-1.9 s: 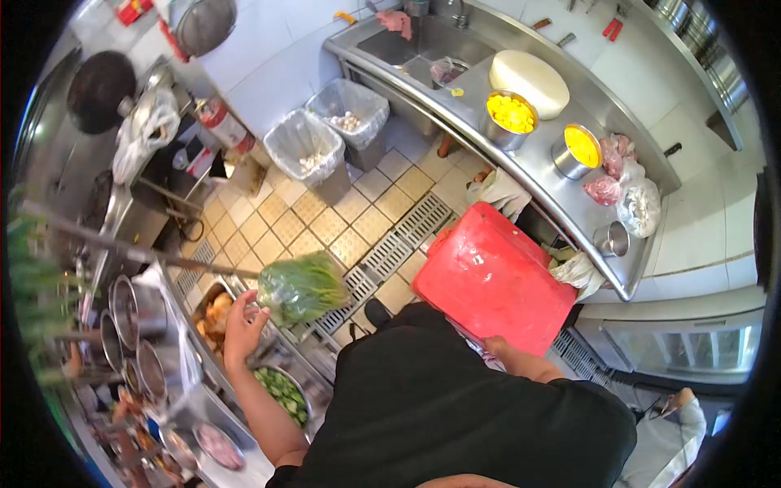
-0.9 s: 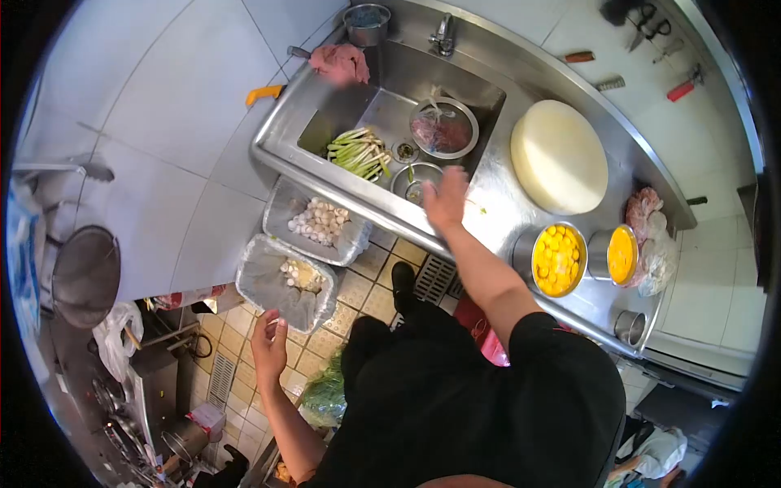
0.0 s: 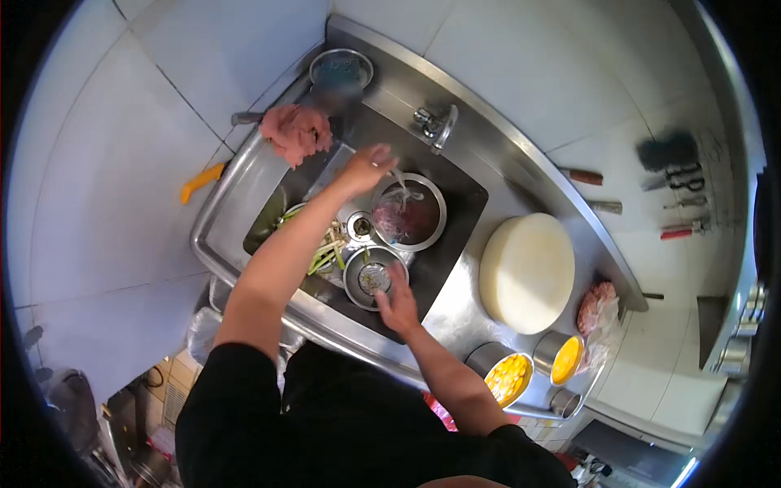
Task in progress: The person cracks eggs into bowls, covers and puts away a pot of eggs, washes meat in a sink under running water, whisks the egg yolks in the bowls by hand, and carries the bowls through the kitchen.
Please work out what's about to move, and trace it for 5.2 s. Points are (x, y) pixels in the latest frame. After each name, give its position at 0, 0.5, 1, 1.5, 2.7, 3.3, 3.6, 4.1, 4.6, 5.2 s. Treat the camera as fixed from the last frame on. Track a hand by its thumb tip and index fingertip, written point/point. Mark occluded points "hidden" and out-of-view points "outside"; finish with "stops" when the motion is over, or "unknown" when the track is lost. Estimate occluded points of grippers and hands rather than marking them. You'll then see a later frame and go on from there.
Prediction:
raw meat in a clear plastic bag: (402, 216) (402, 216) (402, 216) (403, 203) (396, 250) (394, 246) (405, 243) (424, 255) (408, 257) (403, 227)
left hand: (396, 160)/(386, 146) (428, 108)/(422, 115) (429, 113)/(419, 124) (410, 219)/(403, 216) (399, 231)/(401, 233) (400, 226)/(390, 222) (391, 202)/(403, 213) (393, 212)/(406, 217) (396, 224)/(402, 223) (372, 208)/(373, 202)
right hand: (381, 290)/(393, 268) (415, 236)/(409, 238) (410, 169)/(401, 175) (405, 208)/(402, 208) (395, 252)/(398, 246) (392, 250)/(396, 240) (409, 238)/(398, 239) (432, 252)/(408, 252) (420, 259)/(404, 257) (414, 215)/(404, 214)

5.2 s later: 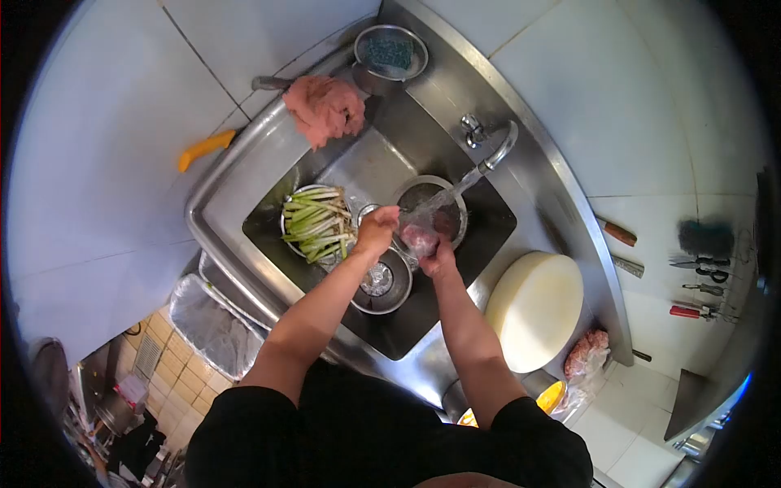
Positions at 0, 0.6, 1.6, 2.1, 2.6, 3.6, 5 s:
raw meat in a clear plastic bag: (420, 235) (412, 217) (417, 234) stops
metal fork: hidden hidden (358, 61) (397, 120) (443, 199) (435, 189) (482, 466)
left hand: (394, 213)/(396, 205) (365, 42)/(361, 40) (324, 36)/(331, 38) (406, 23)/(396, 34) (436, 221)/(425, 222) (420, 221)/(427, 219) (475, 120)/(474, 114)
right hand: (435, 226)/(424, 222) (431, 184)/(423, 185) (428, 178)/(423, 179) (422, 194)/(415, 195) (430, 184)/(414, 182) (440, 201)/(431, 198) (471, 482)/(468, 474)

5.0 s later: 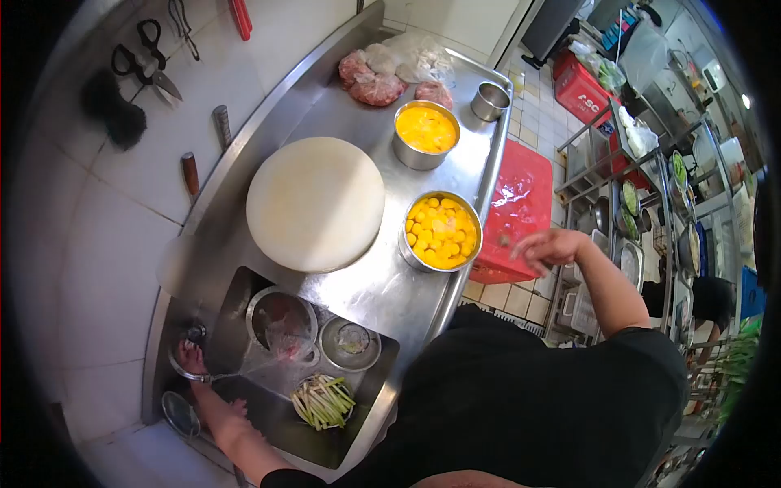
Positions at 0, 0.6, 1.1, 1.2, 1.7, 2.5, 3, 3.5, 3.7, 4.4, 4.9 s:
metal fork: (504, 243) (478, 231) (449, 239) (445, 232) (450, 237) (445, 224) (456, 244) (457, 244) (461, 246) (462, 244) (449, 230)
left hand: (185, 340)/(183, 334) (278, 391)/(262, 396) outside outside (437, 457)/(430, 462) (516, 412)/(514, 411) (512, 416)/(512, 415) (515, 415)/(513, 413) (515, 414)/(516, 412) (519, 408)/(517, 405) (519, 406)/(517, 404)
right hand: (527, 255)/(516, 260) (510, 239)/(501, 233) (454, 234)/(451, 231) (455, 228)/(452, 225) (453, 222)/(449, 221) (454, 227)/(451, 226) (453, 226)/(448, 225) (461, 233)/(456, 232) (460, 233)/(454, 233) (462, 233)/(457, 233) (457, 230)/(452, 228)

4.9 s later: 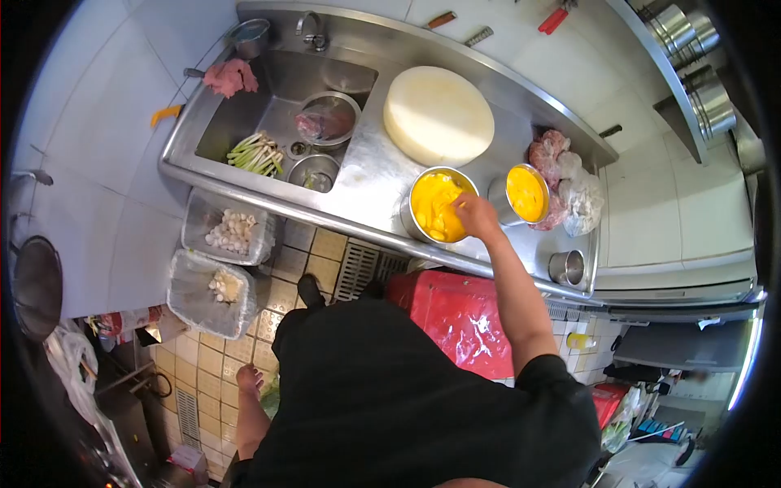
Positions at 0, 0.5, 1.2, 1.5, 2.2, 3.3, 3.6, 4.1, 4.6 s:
metal fork: (450, 205) (455, 200) (445, 212) (441, 218) (445, 209) (455, 203) (448, 216) (439, 228) (453, 209)

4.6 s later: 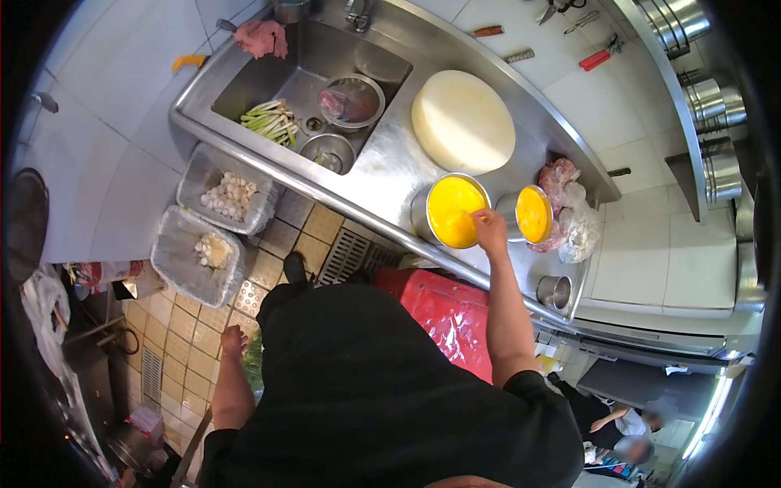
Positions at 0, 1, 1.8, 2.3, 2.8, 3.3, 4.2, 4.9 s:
metal fork: (466, 216) (453, 228) (463, 223) (454, 222) (473, 211) (466, 215) (459, 228) (458, 227)

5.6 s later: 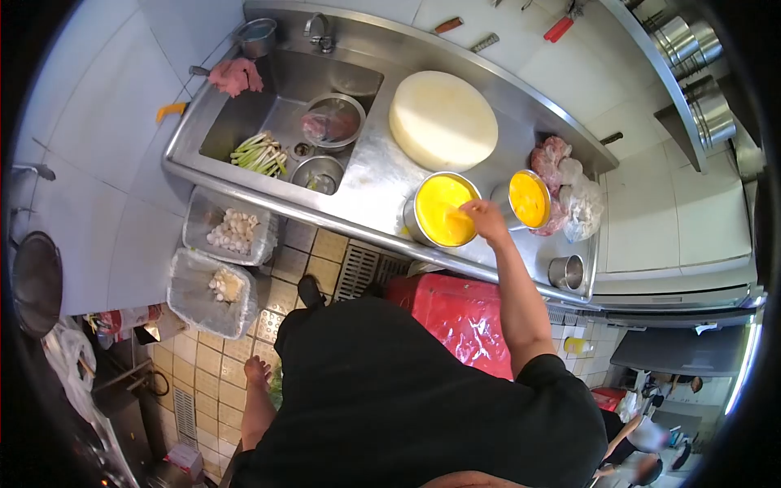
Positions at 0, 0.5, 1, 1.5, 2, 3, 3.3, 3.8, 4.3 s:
metal fork: (455, 211) (468, 206) (452, 222) (454, 214) (467, 204) (454, 221) (464, 214) (452, 229) (451, 218)
left hand: (256, 352)/(259, 353) (253, 344)/(255, 344) (249, 338)/(252, 338) (245, 337)/(245, 336) (241, 332)/(243, 332) (236, 326)/(237, 326) (231, 323)/(232, 323) (214, 318)/(215, 318) (210, 314)/(211, 314)

